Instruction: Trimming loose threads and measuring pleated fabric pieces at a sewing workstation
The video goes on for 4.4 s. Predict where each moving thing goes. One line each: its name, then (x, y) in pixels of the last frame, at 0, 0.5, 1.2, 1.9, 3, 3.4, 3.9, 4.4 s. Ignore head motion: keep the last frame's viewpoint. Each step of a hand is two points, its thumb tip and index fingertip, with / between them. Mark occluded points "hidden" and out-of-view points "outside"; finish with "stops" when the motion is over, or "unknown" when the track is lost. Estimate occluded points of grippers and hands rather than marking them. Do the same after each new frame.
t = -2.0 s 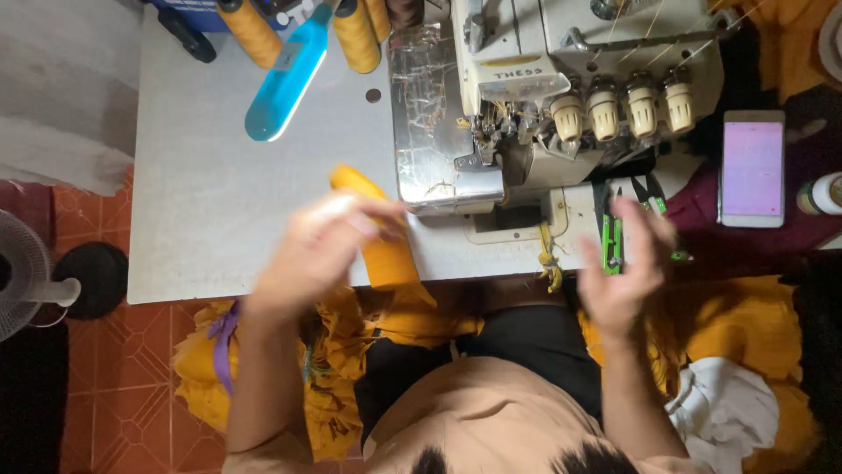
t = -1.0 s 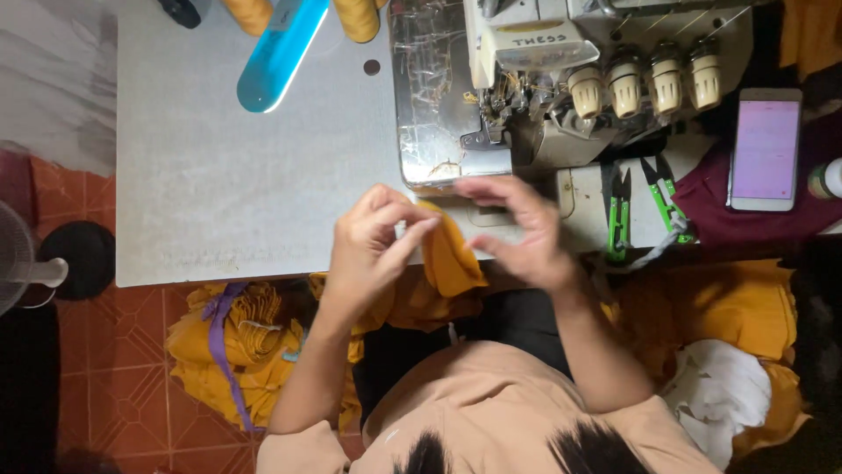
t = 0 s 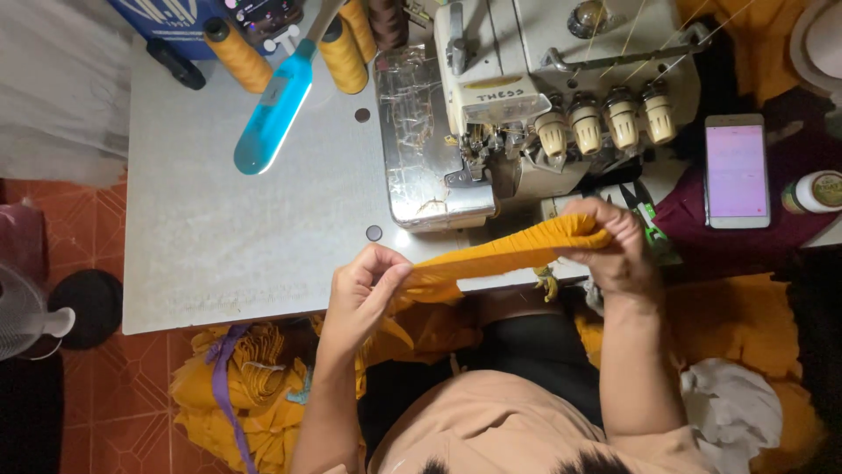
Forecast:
yellow pleated fabric strip: (500, 253) (443, 246) (464, 233) (475, 240) (454, 181) (462, 181) (465, 212) (460, 206)
left hand: (408, 268)/(410, 273) (436, 274)/(432, 260) (437, 227)/(464, 193) (444, 230)/(462, 182) (436, 241)/(465, 198) (441, 228)/(460, 194) (428, 211)/(452, 171) (445, 193)/(444, 159)
right hand: (555, 253)/(563, 235) (418, 202)/(414, 198) (458, 271)/(460, 268) (471, 284)/(466, 276) (468, 276)/(458, 273) (468, 284)/(463, 266) (468, 298)/(488, 256) (461, 298)/(472, 256)

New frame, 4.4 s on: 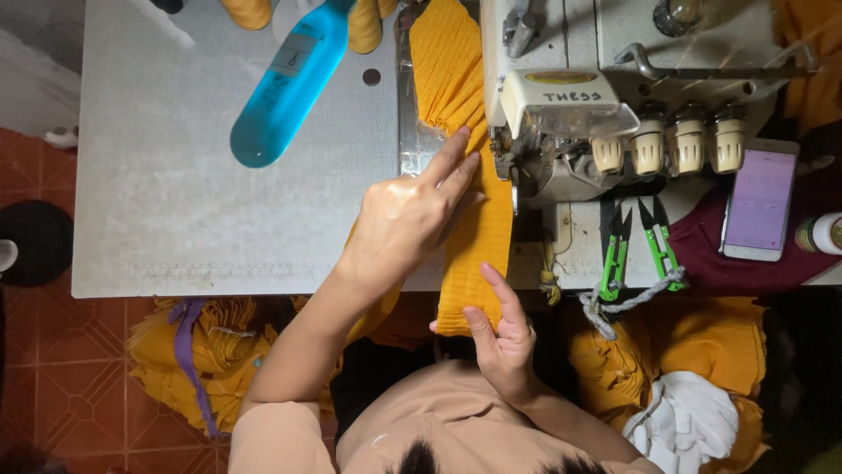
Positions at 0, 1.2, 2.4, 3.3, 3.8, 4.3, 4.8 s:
yellow pleated fabric strip: (480, 211) (480, 164) (462, 91) (452, 99) (430, 160) (421, 154) (422, 136)
left hand: (467, 195)/(471, 156) (457, 228)/(486, 200) (486, 220)/(475, 124) (454, 85)/(415, 28) (434, 182)/(394, 173) (417, 214)/(453, 174) (412, 158)/(405, 108)
right hand: (467, 312)/(484, 266) (471, 300)/(489, 258) (488, 236)/(490, 201) (475, 238)/(478, 215) (439, 237)/(460, 206) (476, 248)/(489, 218) (465, 267)/(470, 240)

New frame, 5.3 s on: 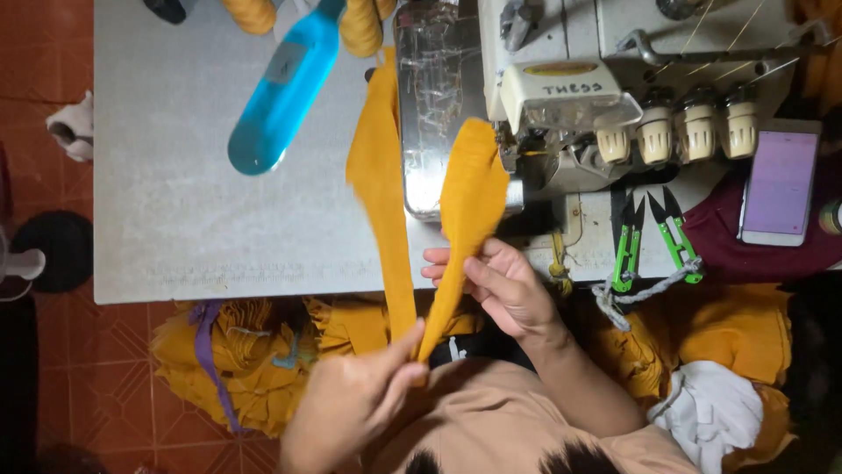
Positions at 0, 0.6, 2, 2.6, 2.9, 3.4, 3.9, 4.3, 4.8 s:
yellow pleated fabric strip: (454, 270) (471, 262) (480, 287) (484, 247) (483, 241) (484, 223) (483, 187) (482, 181) (485, 190)
left hand: (420, 367)/(425, 320) (483, 202)/(457, 178) (452, 90)/(417, 52) (401, 262)/(386, 232) (386, 246)/(375, 220) (427, 247)/(422, 225) (475, 259)/(487, 231) (475, 261)/(481, 230) (491, 214)/(471, 153)
right hand: (465, 267)/(443, 247) (439, 345)/(428, 330) (453, 428)/(433, 412) (465, 375)/(451, 374) (466, 360)/(459, 353) (469, 343)/(469, 323) (474, 324)/(471, 307) (479, 318)/(507, 265) (483, 305)/(500, 262)

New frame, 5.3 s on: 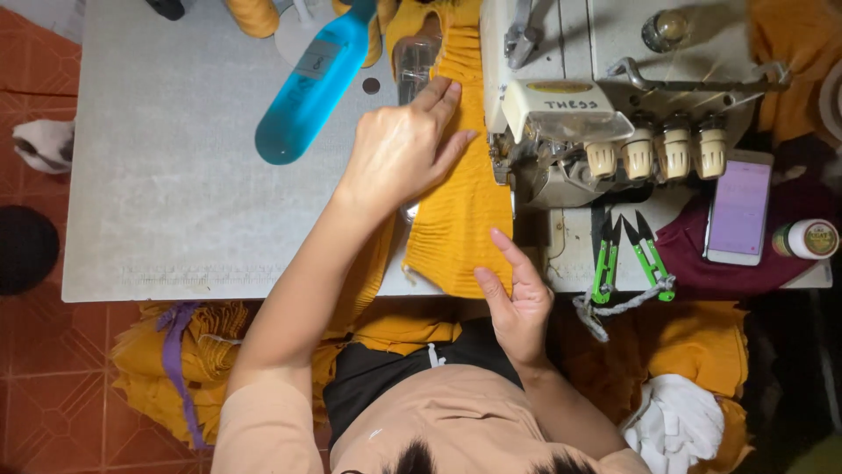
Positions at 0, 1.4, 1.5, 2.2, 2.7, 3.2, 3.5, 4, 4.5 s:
yellow pleated fabric strip: (471, 178) (441, 95) stops
yellow pleated fabric strip: (364, 276) (328, 239) (345, 233) (368, 226) (384, 227) (392, 249) (476, 306) (480, 247) (482, 274)
yellow thread cone: (370, 42) (370, 42) (370, 42) (205, 108) (329, 57) (338, 66) stops
left hand: (473, 132)/(454, 85) (348, 182)/(321, 147) (349, 207)/(325, 171) (218, 99)/(135, 58) (348, 115)/(261, 42) (244, 289)/(266, 286) (470, 264)/(485, 245) (481, 168)/(473, 171) (502, 243)/(496, 180)
right hand: (481, 272)/(496, 235) (329, 298)/(339, 279) (355, 298)/(367, 281) (398, 283)/(406, 283) (406, 281)/(416, 278) (438, 289)/(439, 282) (454, 355)/(473, 270) (456, 305)/(454, 305) (459, 343)/(442, 335)

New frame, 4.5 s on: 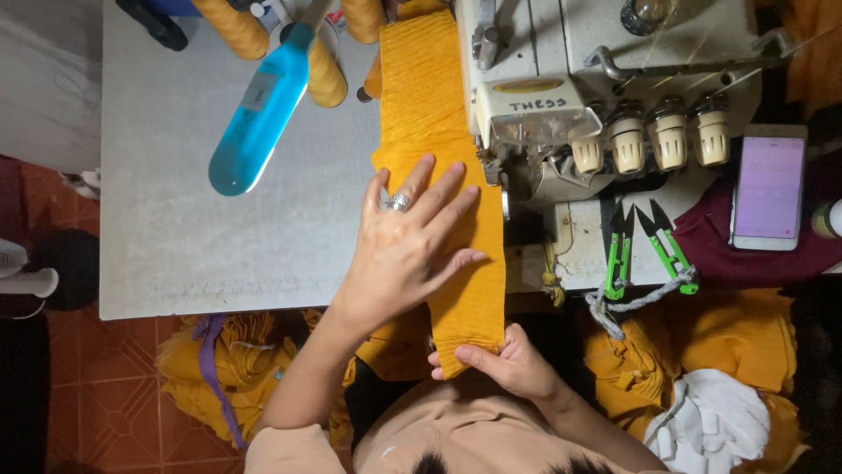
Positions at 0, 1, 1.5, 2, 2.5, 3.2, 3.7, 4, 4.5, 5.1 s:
yellow pleated fabric strip: (421, 72) (448, 65) (348, 84) (348, 84) (348, 84) (348, 84) (348, 84) (348, 84) hidden hidden
yellow pleated fabric strip: (471, 283) (482, 272) (472, 276) (469, 203) (458, 185) (458, 174) (453, 167) (440, 138) (441, 138) (436, 101)
left hand: (486, 252)/(475, 188) (462, 104)/(439, 45) (450, 211)/(471, 204) (485, 275)/(488, 250) (467, 265)/(484, 241) (474, 269)/(486, 244) (470, 267)/(481, 240) (474, 255)/(463, 214) (469, 210)/(448, 131) (447, 115)/(442, 50)
right hand: (457, 352)/(440, 343) (476, 395)/(450, 377) (454, 378)/(438, 378) (460, 353)/(495, 295) (459, 341)/(484, 289) (465, 306)/(490, 257) (467, 278)/(492, 231) (473, 265)/(489, 219) (484, 237)/(476, 203) (456, 254)/(448, 231)

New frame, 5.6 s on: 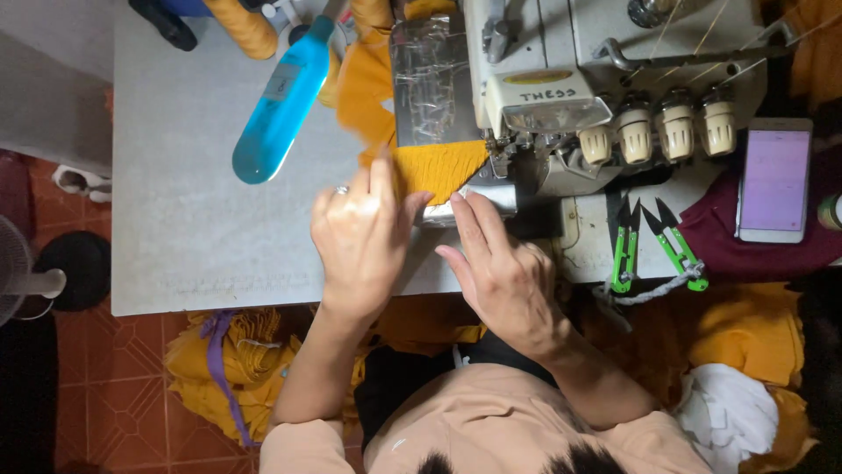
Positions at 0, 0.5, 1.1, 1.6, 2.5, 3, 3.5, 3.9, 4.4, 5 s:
yellow pleated fabric strip: (418, 165) (437, 139) (444, 183) (421, 143) (482, 245) (483, 294) (477, 274) (476, 247) (478, 250) (481, 208)
left hand: (427, 190)/(396, 177) (428, 158)/(456, 137) (466, 235)/(485, 186) (446, 192)/(470, 151) (472, 220)/(477, 173) (496, 216)/(482, 134) (463, 121)/(438, 63) (402, 258)/(396, 239) (491, 270)/(491, 233) (493, 267)/(494, 229)
right hand: (438, 245)/(452, 197) (470, 256)/(471, 230) (487, 251)/(489, 212) (479, 249)/(480, 214) (465, 296)/(461, 280) (459, 414)/(452, 411) (456, 411)/(441, 406) (458, 385)/(445, 384) (456, 372)/(450, 370) (460, 344)/(470, 354)

